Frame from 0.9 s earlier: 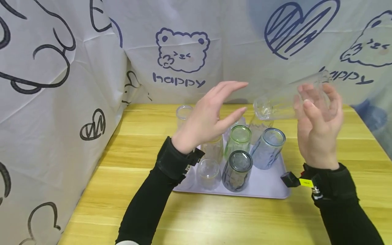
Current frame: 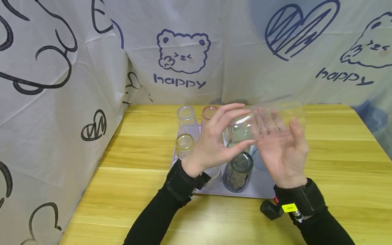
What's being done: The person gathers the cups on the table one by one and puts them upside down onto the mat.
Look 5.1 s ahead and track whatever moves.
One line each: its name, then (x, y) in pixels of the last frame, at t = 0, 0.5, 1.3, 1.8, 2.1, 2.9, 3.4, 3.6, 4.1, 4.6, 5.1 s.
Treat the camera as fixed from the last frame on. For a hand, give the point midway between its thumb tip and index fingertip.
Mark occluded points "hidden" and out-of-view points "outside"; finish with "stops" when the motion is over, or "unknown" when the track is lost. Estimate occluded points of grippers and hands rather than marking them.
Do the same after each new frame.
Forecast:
tall clear glass cup: (265, 123) (264, 125) (259, 130) (253, 135) (253, 134) (286, 146) (289, 169) (286, 174) (275, 177) (269, 175) (270, 175)
left hand: (246, 128) (245, 129) (243, 127) (254, 130) (255, 130) (234, 136) (216, 157) (212, 160) (206, 164) stops
right hand: (275, 115) (275, 116) (276, 133) (251, 134) (251, 135) (271, 141) (275, 164) (271, 169) (265, 172) (265, 170) (268, 174)

